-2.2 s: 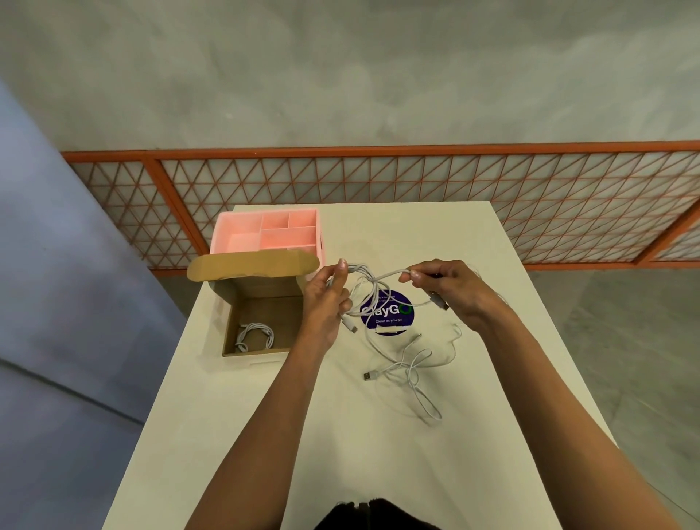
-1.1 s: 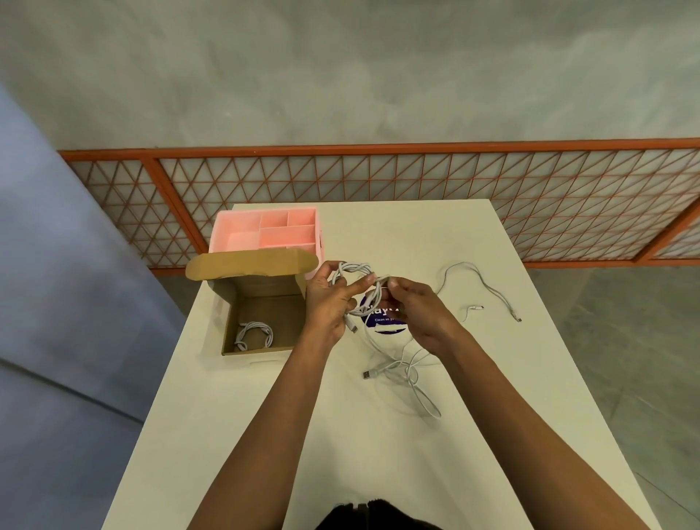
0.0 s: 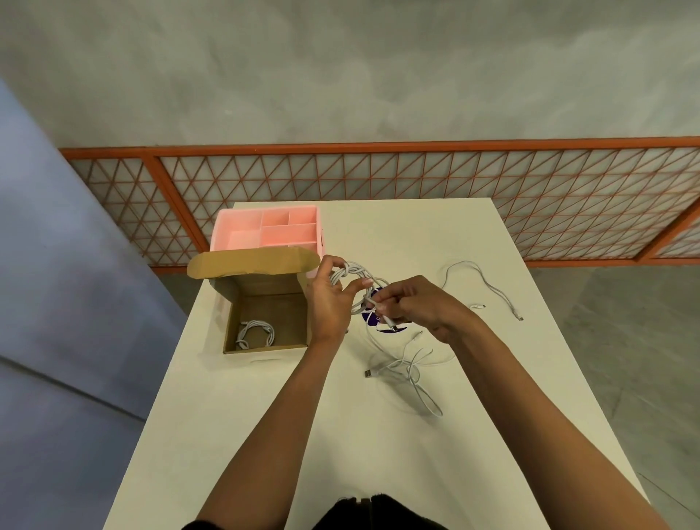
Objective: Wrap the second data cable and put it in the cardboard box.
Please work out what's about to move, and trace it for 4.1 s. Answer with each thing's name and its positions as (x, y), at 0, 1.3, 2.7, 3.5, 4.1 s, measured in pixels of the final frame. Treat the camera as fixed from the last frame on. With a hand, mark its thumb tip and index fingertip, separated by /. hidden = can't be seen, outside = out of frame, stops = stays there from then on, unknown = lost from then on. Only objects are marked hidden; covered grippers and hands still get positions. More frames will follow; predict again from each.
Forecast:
left hand: (371, 278)/(349, 269) (380, 262)/(352, 246) (366, 268)/(362, 270) (380, 278)/(380, 277) (368, 277)/(372, 279)
right hand: (382, 310)/(372, 306) (388, 312)/(388, 309) (388, 278)/(399, 267) (388, 287)/(392, 283) (390, 279)/(396, 271)

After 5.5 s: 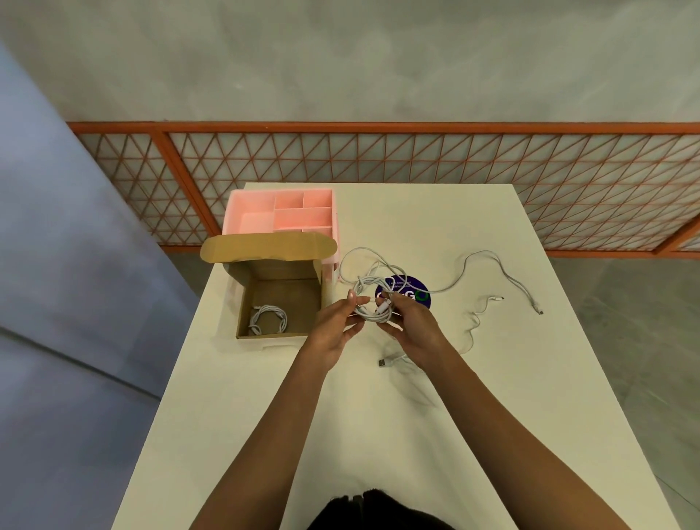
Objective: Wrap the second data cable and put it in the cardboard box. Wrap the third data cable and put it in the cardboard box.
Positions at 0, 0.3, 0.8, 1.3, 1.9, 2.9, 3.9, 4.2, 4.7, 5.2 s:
left hand: (356, 294)/(371, 300) (325, 311)/(326, 305) (279, 312)/(275, 309) (285, 315)/(281, 319) (320, 302)/(320, 308) (403, 358)/(401, 358) (372, 250)/(394, 250) (376, 254)/(386, 242) (405, 277)/(426, 283) (408, 273)/(414, 296)
right hand: (391, 296)/(377, 293) (364, 309)/(360, 303) (314, 298)/(309, 293) (306, 318)/(308, 305) (361, 315)/(353, 318) (444, 336)/(437, 319) (429, 306)/(433, 318) (407, 310)/(412, 324) (410, 268)/(416, 282) (410, 264)/(410, 299)

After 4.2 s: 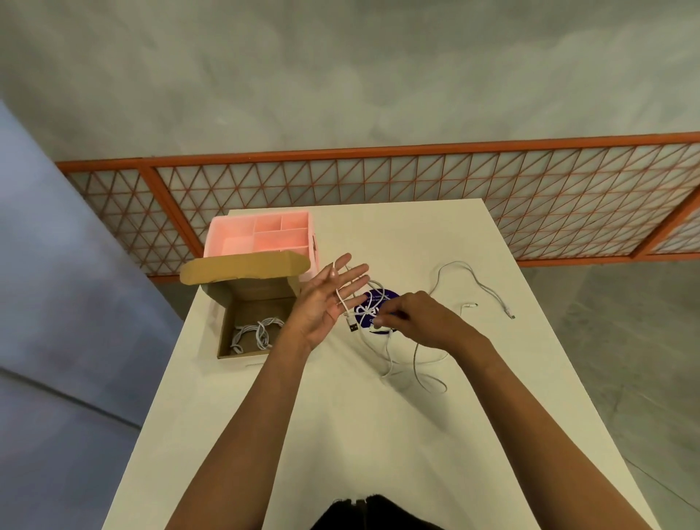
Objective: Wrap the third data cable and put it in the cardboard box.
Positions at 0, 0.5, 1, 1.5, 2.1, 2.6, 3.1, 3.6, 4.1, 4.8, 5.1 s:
left hand: (342, 267)/(352, 255) (370, 287)/(390, 291) (369, 281)/(374, 302) (362, 280)/(362, 297) (373, 282)/(378, 295) (343, 261)/(360, 244) (366, 288)/(382, 291) (369, 281)/(371, 299) (367, 283)/(363, 302) (351, 258)/(368, 244) (351, 261)/(367, 247)
right hand: (374, 318)/(380, 330) (371, 277)/(378, 289) (370, 273)/(374, 306) (375, 261)/(403, 289) (390, 247)/(394, 271) (370, 304)/(364, 325) (368, 281)/(385, 303) (379, 261)/(382, 287) (369, 274)/(398, 294) (379, 302)/(370, 322) (366, 317)/(364, 339)

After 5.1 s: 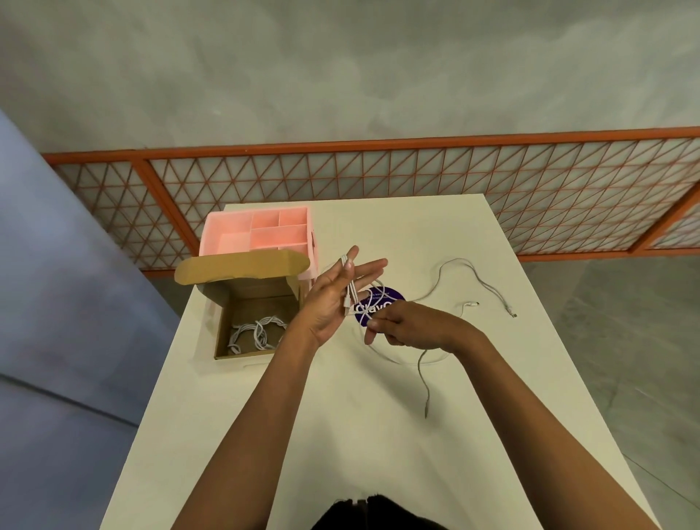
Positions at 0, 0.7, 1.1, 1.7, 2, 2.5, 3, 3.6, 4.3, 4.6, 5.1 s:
left hand: (353, 260)/(369, 246) (381, 304)/(409, 303) (367, 287)/(374, 306) (357, 280)/(352, 304) (359, 278)/(369, 300) (354, 277)/(353, 297) (376, 286)/(374, 308) (358, 280)/(364, 302) (364, 290)/(377, 296) (370, 294)/(380, 307) (374, 295)/(381, 309)
right hand: (369, 318)/(367, 341) (380, 266)/(395, 287) (384, 268)/(389, 302) (376, 276)/(402, 298) (382, 269)/(401, 294) (400, 296)/(394, 305) (395, 276)/(388, 278) (381, 312)/(379, 303) (384, 284)/(371, 286) (402, 272)/(392, 275) (414, 277)/(406, 277)

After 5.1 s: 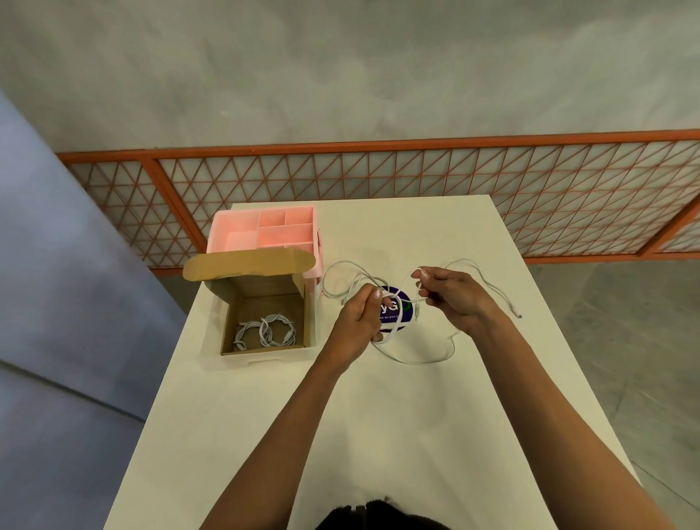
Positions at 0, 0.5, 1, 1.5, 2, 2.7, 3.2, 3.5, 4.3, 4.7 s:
left hand: (379, 293)/(385, 307) (392, 292)/(390, 297) (384, 291)/(385, 297) (374, 287)/(372, 296) (364, 293)/(362, 302) (365, 297)/(369, 312) (390, 291)/(393, 289) (394, 283)/(396, 284) (384, 282)/(385, 283) (373, 284)/(372, 285)
right hand: (418, 276)/(410, 276) (416, 276)/(407, 276) (393, 298)/(378, 298) (381, 309)/(385, 304) (379, 308)/(369, 305) (420, 275)/(412, 273) (423, 274)/(414, 272) (415, 284)/(409, 281) (381, 302)/(382, 299) (401, 295)/(390, 297)

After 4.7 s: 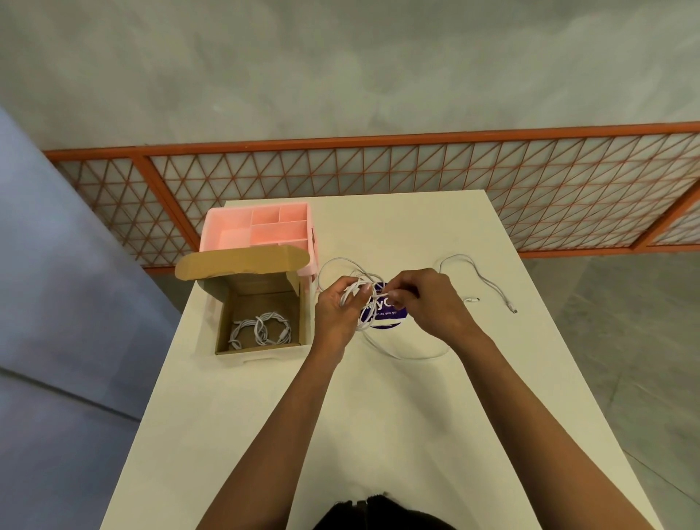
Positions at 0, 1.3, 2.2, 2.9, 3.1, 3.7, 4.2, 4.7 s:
left hand: (368, 281)/(367, 282) (371, 286)/(382, 297) (387, 274)/(387, 281) (377, 276)/(371, 282) (377, 279)/(374, 286) (383, 281)/(384, 286) (376, 279)/(373, 282) (371, 278)/(365, 279)
right hand: (396, 292)/(385, 294) (434, 267)/(423, 269) (401, 301)/(397, 300) (383, 302)/(384, 298) (384, 307)/(380, 297) (394, 299)/(385, 293) (389, 294)/(388, 288) (379, 301)/(387, 298)

